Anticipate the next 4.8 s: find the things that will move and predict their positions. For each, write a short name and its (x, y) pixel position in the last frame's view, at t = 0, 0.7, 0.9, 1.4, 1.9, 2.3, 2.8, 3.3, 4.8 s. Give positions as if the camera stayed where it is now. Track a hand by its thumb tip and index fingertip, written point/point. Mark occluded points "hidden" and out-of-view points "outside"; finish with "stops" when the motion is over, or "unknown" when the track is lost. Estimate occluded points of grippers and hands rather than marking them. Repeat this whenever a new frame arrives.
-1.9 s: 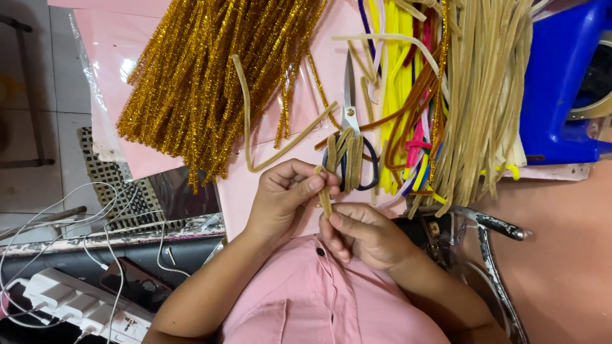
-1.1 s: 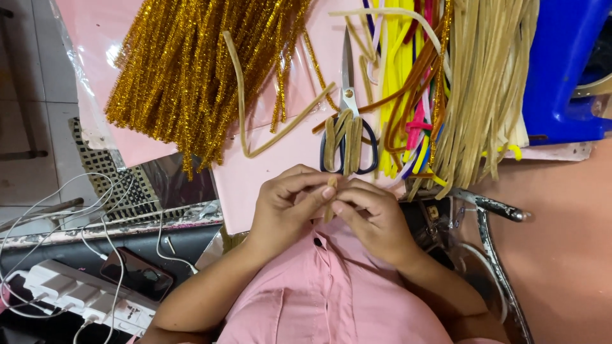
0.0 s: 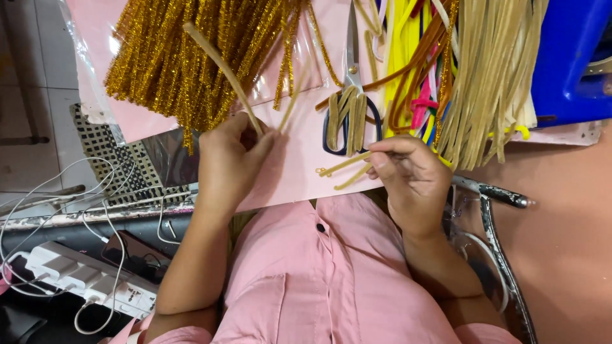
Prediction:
long tan pipe cleaner: (267, 140) (318, 172) (320, 169) (321, 167) (311, 163) (319, 163) (322, 167) (324, 167) (292, 142)
short folded tan pipe cleaner: (356, 164) (354, 168) (333, 182) (334, 190) (314, 194) (326, 189) hidden hidden (294, 173)
left hand: (273, 139)/(264, 136) (321, 166)/(337, 154) (322, 159)/(337, 148) (317, 155)/(332, 138) (308, 147)/(322, 124) (324, 177)/(322, 139) (322, 172)/(318, 194) (322, 169)/(319, 197) (297, 143)/(306, 141)
right hand: (375, 154)/(374, 146) (373, 160)/(375, 152) (333, 167)/(330, 158) (330, 161)/(339, 150) (305, 168)/(318, 151) (311, 162)/(321, 159) (322, 153)/(321, 139) (309, 160)/(311, 155) (362, 116)/(371, 104)

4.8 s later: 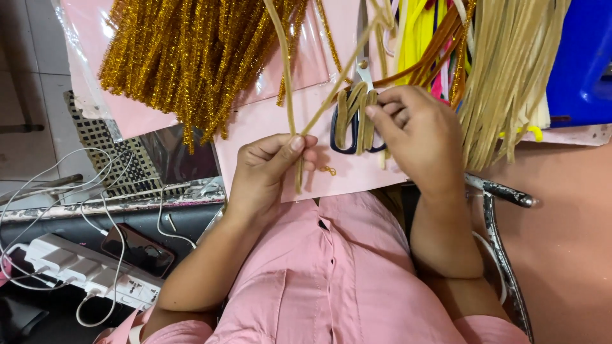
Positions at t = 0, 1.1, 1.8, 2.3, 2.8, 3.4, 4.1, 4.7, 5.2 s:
long tan pipe cleaner: (297, 140) (326, 161) (325, 163) (334, 172) (331, 168) (338, 174) (337, 169) (333, 161) (338, 154)
short folded tan pipe cleaner: (299, 172) (332, 189) (335, 205) (337, 206) (327, 206) (313, 205) hidden hidden hidden
short folded tan pipe cleaner: (369, 119) (356, 142) (345, 162) (343, 173) (337, 188) (329, 207) (327, 198) (342, 185) (343, 182)
left hand: (302, 141)/(312, 139) (341, 169)/(329, 139) (334, 167)/(329, 151) (342, 180)/(334, 161) (347, 171)/(340, 154) (345, 179)/(342, 168) (344, 183)/(347, 163) (338, 171)/(329, 149) (341, 159)/(335, 149)
right hand: (370, 113)/(380, 101) (362, 143)/(369, 133) (344, 164)/(352, 157) (347, 164)/(348, 143) (340, 157)/(344, 149) (366, 141)/(364, 144) (361, 137)/(364, 140) (337, 155)/(336, 149) (342, 153)/(340, 148)

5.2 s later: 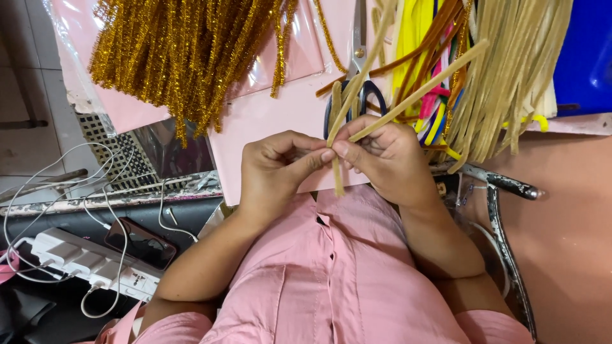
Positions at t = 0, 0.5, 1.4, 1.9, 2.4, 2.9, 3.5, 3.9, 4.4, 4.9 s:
long tan pipe cleaner: (332, 146) (331, 143) (335, 152) (337, 155) (340, 152) (296, 116) (319, 123) (325, 129) stops
short folded tan pipe cleaner: (354, 111) (354, 111) (354, 111) (355, 115) (355, 119) (356, 122) (355, 117) (359, 118) (349, 123) (336, 129)
left hand: (335, 152)/(329, 142) (333, 148)/(329, 135) (338, 169)/(332, 141) (345, 169)/(337, 163) (337, 158)/(345, 152) (298, 122)/(302, 114) (329, 127)/(327, 119) (335, 133)/(326, 126) stops
right hand: (336, 145)/(334, 141) (335, 138)/(329, 135) (331, 140)/(334, 142) (335, 136)/(339, 140) (337, 135)/(340, 139) (358, 110)/(367, 102) (390, 98)/(402, 106) (399, 105)/(412, 116) (336, 119)/(355, 115) (345, 129)/(348, 114)

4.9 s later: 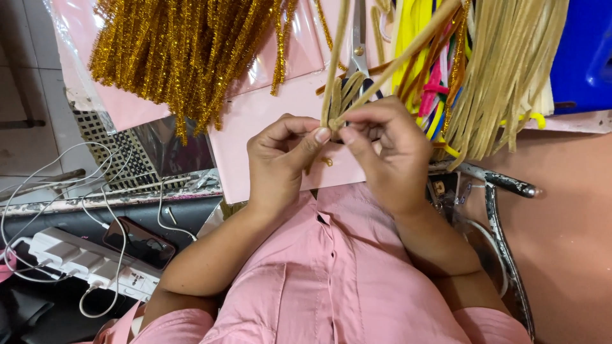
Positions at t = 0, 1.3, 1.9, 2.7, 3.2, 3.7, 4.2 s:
long tan pipe cleaner: (329, 128) (336, 130) (336, 140) (336, 165) (338, 163) (335, 166) (331, 170)
short folded tan pipe cleaner: hidden (312, 163) (320, 180) (297, 196) (299, 196) hidden hidden
short folded tan pipe cleaner: (338, 125) (328, 163) (334, 178) (315, 196) (314, 198) (311, 198) (303, 201)
left hand: (336, 129)/(328, 126) (336, 137)/(332, 126) (351, 155)/(334, 121) (338, 179)/(340, 160) (339, 176)/(345, 170) (337, 179)/(344, 174) (340, 173)/(338, 188)
right hand: (347, 126)/(349, 111) (332, 130)/(338, 125) (338, 136)/(338, 126) (338, 127)/(346, 149) (344, 159)/(335, 141) (345, 158)/(338, 147) (341, 161)/(330, 142)

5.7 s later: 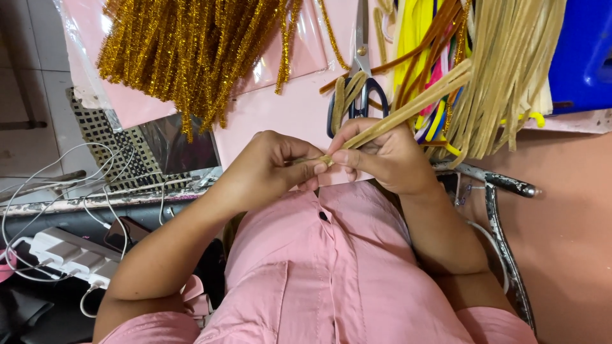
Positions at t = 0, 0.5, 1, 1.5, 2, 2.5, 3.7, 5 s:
long tan pipe cleaner: (327, 160) (333, 168) (338, 159) (336, 149) (332, 150) (333, 158) (338, 164) (316, 137)
short folded tan pipe cleaner: hidden (297, 190) (303, 189) (310, 187) (303, 188) (298, 197) hidden hidden
left hand: (324, 171)/(327, 177) (332, 172)/(336, 181) (341, 166)/(344, 170) (341, 156)/(341, 175) (333, 156)/(336, 173) (332, 165)/(337, 178) (337, 174)/(340, 175) (313, 139)/(309, 139)
right hand: (335, 157)/(331, 149) (338, 170)/(331, 155) (340, 162)/(338, 152) (334, 151)/(335, 152) (337, 156)/(340, 150) (337, 159)/(338, 152) (337, 167)/(339, 165) (314, 128)/(326, 135)

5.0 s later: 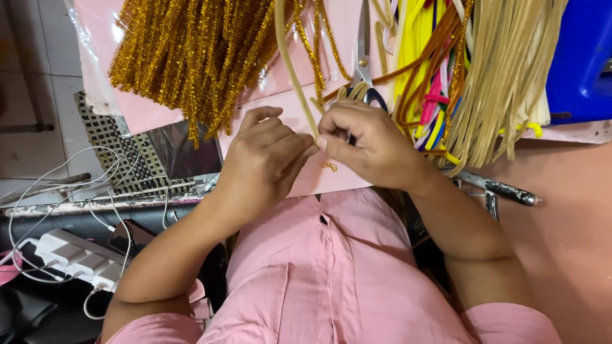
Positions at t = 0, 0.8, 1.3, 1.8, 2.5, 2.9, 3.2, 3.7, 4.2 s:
long tan pipe cleaner: (318, 143) (309, 145) (318, 126) (325, 132) (329, 129) (335, 130) (336, 124) (329, 122) (325, 121)
left hand: (316, 146)/(312, 146) (310, 149)/(298, 153) (317, 133)/(318, 132) (325, 133)/(324, 139) (326, 133)/(329, 132) (330, 128)/(329, 139) (328, 120)/(327, 126) (323, 112)/(324, 114) (328, 128)/(322, 110)
right hand: (316, 136)/(328, 142) (316, 140)/(322, 149) (333, 141)/(331, 143) (327, 153)/(339, 154) (340, 144)/(338, 152) (349, 133)/(346, 153) (345, 136)/(339, 134) (335, 141)/(338, 165) (341, 132)/(339, 149)

